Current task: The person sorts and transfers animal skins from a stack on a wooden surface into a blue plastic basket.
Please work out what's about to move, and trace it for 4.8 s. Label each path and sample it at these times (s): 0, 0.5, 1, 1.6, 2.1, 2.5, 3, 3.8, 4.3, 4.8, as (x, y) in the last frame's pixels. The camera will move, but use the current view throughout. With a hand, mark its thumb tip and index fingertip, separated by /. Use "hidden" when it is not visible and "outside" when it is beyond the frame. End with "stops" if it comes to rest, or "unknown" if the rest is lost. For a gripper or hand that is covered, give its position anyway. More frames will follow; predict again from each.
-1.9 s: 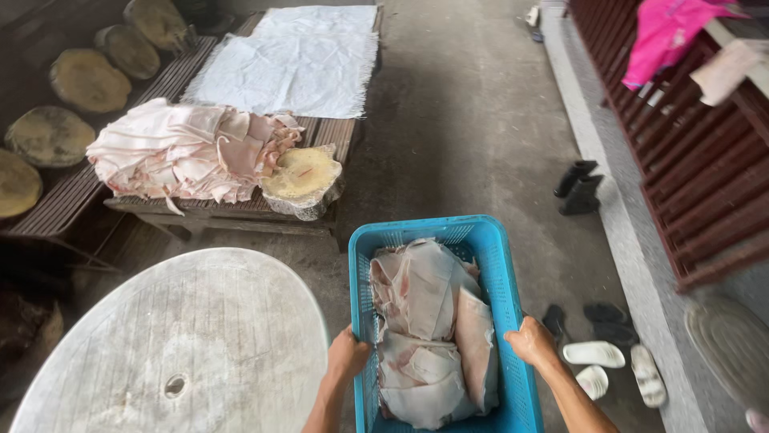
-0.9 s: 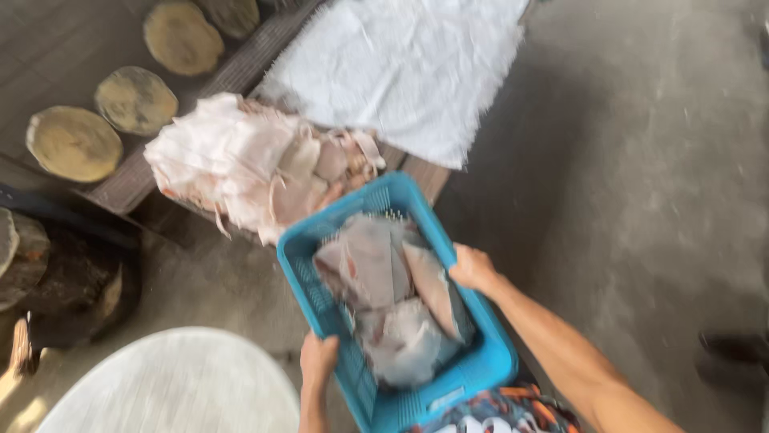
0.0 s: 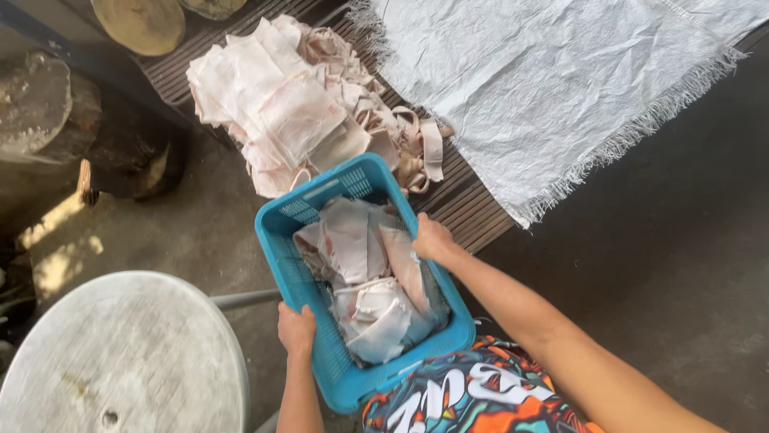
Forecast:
blue plastic basket: (363, 281) (343, 291) stops
red-patched bundle of skins: (408, 269) (399, 261) (388, 273) (386, 278) (363, 280) (358, 281) (367, 254) (440, 209) (426, 218) (426, 218)
left hand: (306, 311)/(289, 309) (295, 309)/(275, 292) (350, 288)/(350, 287) (388, 294)/(366, 279) (382, 284)/(366, 282) (355, 288)/(350, 278) (317, 243)/(338, 232) (352, 207)/(351, 200) (322, 289)/(320, 285) (305, 301)/(306, 295)
right hand: (418, 240)/(419, 226) (391, 285)/(412, 271) (366, 299)/(367, 290) (375, 267)/(377, 251) (358, 287)/(368, 277) (359, 277)/(355, 268) (403, 245)/(376, 230) (465, 204)/(457, 191) (413, 224)/(406, 225) (342, 261)/(354, 258)

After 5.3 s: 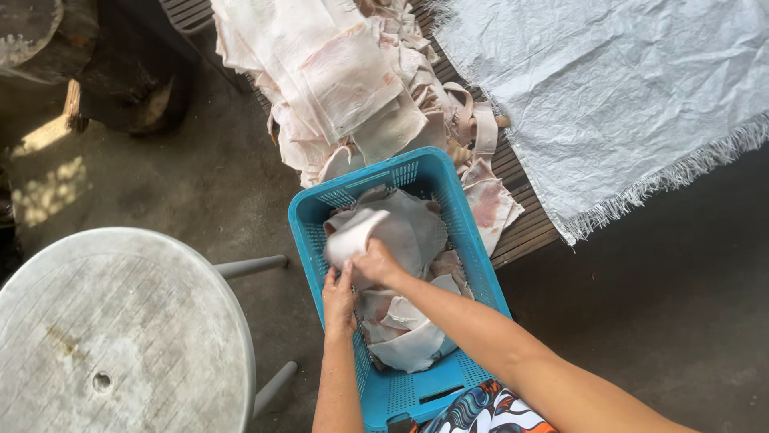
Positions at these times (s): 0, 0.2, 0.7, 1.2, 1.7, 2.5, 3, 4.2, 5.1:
pale rectangular bundle of skins: (361, 238) (349, 238) (355, 252) (354, 248) (385, 255) (470, 194) (513, 190) stops
broad pale bundle of skins: hidden hidden hidden hidden hidden hidden hidden (397, 234) (363, 273)
left hand: (347, 265)/(343, 265) (342, 261)/(349, 259) (360, 259)/(346, 244) (360, 264)/(349, 261) (369, 258)/(374, 244) (509, 187)/(491, 161) (451, 206)/(441, 190) (362, 280)/(362, 270) (351, 272)/(356, 261)
right hand: (351, 257)/(351, 247) (361, 262)/(359, 246) (386, 237)/(390, 240) (382, 252)/(372, 233) (432, 278)/(402, 232) (562, 201)/(554, 163) (546, 186)/(542, 162) (390, 229)/(415, 205) (406, 239)/(413, 209)

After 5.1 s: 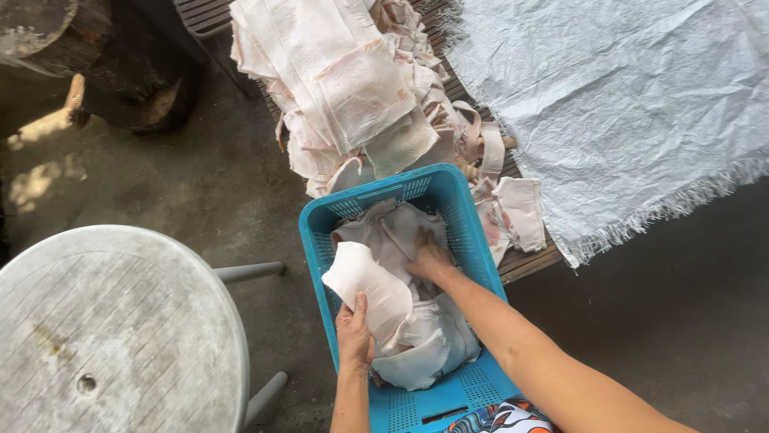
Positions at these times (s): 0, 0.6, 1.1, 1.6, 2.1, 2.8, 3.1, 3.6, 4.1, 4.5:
broad pale bundle of skins: (368, 292) (380, 272) (413, 258) (515, 219) (488, 221) stops
bundle of narrow pale skins: hidden hidden hidden hidden hidden (385, 254) (372, 279) (385, 337) (375, 312) (384, 288)
left hand: (361, 295)/(365, 282) (377, 281)/(377, 267) (435, 249)/(417, 215) (540, 205)/(519, 175) (414, 247)/(401, 232) (358, 280)/(347, 269) (357, 286)/(354, 274) (366, 326)/(369, 320) (342, 313)/(357, 300) (361, 292)/(362, 279)
right hand: (414, 260)/(422, 229) (392, 326)/(389, 289) (478, 258)/(450, 234) (578, 222)/(562, 185) (501, 215)/(492, 206) (379, 253)/(392, 243) (366, 288)/(359, 267) (349, 247)/(365, 221) (356, 297)/(347, 294) (387, 278)/(380, 271)

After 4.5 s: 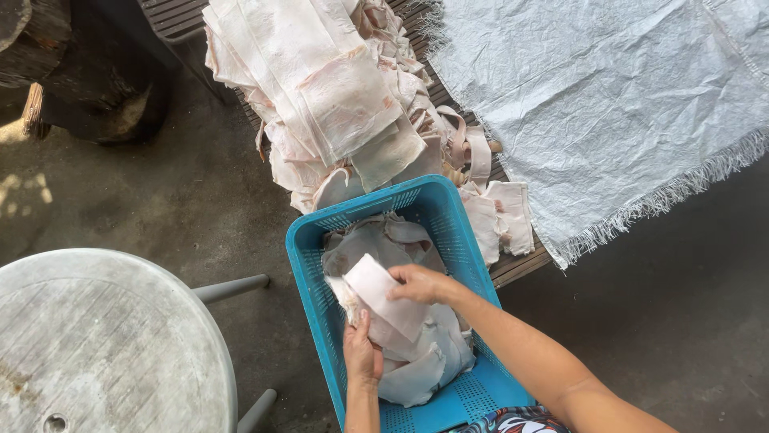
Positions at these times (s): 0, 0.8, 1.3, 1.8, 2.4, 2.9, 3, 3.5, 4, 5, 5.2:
curled strip of skin: hidden (409, 236) (422, 267) (493, 173) (469, 152) stops
bundle of narrow pale skins: (382, 303) (379, 303) (369, 300) (369, 300) (369, 300) (366, 305) (363, 302) (385, 327) (363, 328) (401, 328) (402, 326)
left hand: (363, 312)/(361, 297) (373, 309)/(353, 292) (399, 270)/(405, 254) (499, 201)/(483, 181) (387, 293)/(378, 281) (362, 334)/(341, 333) (361, 324)/(338, 324) (368, 320)/(372, 315) (355, 341)/(333, 303) (405, 319)/(405, 302) (425, 317)/(414, 295)
right hand: (388, 296)/(380, 288) (410, 238)/(413, 228) (429, 269)/(420, 260) (534, 163)/(525, 151) (465, 216)/(450, 212) (380, 316)/(387, 283) (374, 313)/(381, 285) (397, 341)/(387, 334) (397, 407)/(390, 393) (452, 345)/(424, 318) (468, 342)/(434, 311)

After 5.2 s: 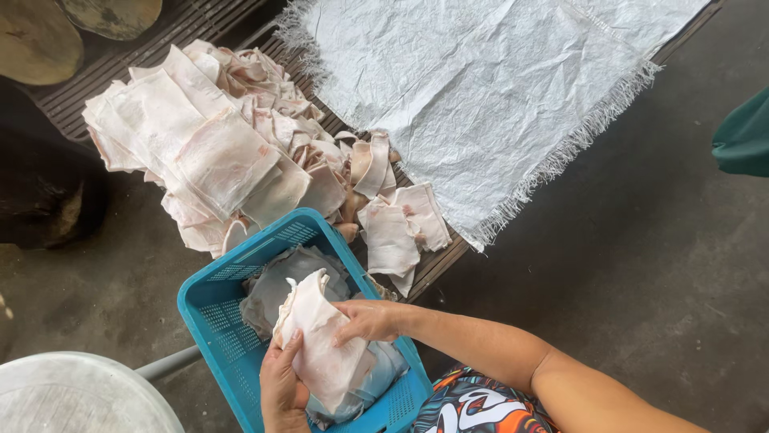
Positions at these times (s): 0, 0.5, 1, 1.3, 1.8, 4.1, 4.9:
bundle of narrow pale skins: (320, 342) (398, 232) (426, 217) stops
pink-spotted bundle of skins: hidden hidden hidden (345, 368) (317, 382) (308, 357) (383, 257)
left hand: (298, 330)/(298, 312) (391, 246)/(366, 215) (406, 243)/(392, 221) (283, 356)/(277, 345) (290, 382)/(286, 370) (263, 340)/(280, 317) (361, 264)/(355, 237)
right hand: (336, 344)/(309, 323) (420, 241)/(416, 200) (436, 217)/(439, 191) (353, 336)/(352, 327) (332, 399)/(339, 380) (335, 383)/(313, 370) (400, 252)/(379, 235)

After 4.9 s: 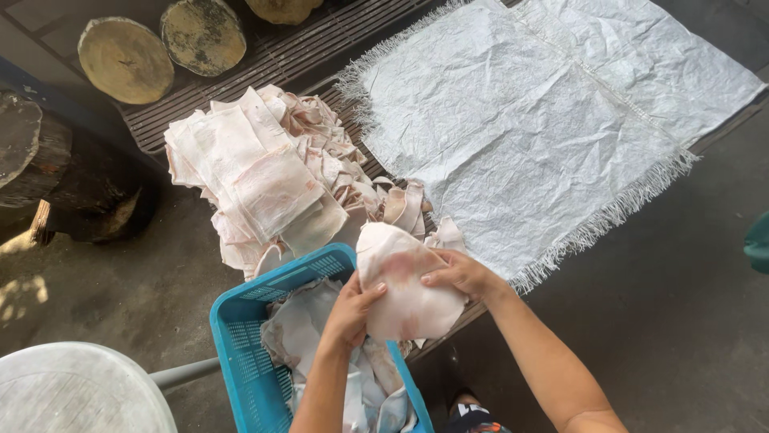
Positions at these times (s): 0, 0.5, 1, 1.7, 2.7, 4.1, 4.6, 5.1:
pink-spotted bundle of skins: (406, 284) (414, 267) (403, 287) stops
folded pink-white bundle of skins: hidden hidden (332, 393) (303, 398) (278, 390) (262, 400) (292, 384) (312, 365)
left hand: (386, 286)/(384, 261) (387, 265)/(380, 247) (297, 336)/(292, 325) (303, 409)/(282, 389) (285, 431)/(297, 391) (258, 402)/(262, 378) (248, 384)/(287, 366) (293, 375)/(307, 355)
right hand: (423, 282)/(406, 263) (431, 262)/(430, 233) (373, 277)/(367, 264) (332, 400)/(329, 390) (299, 374)/(283, 373) (303, 367)/(281, 379) (294, 383)/(287, 373) (325, 388)/(321, 381)

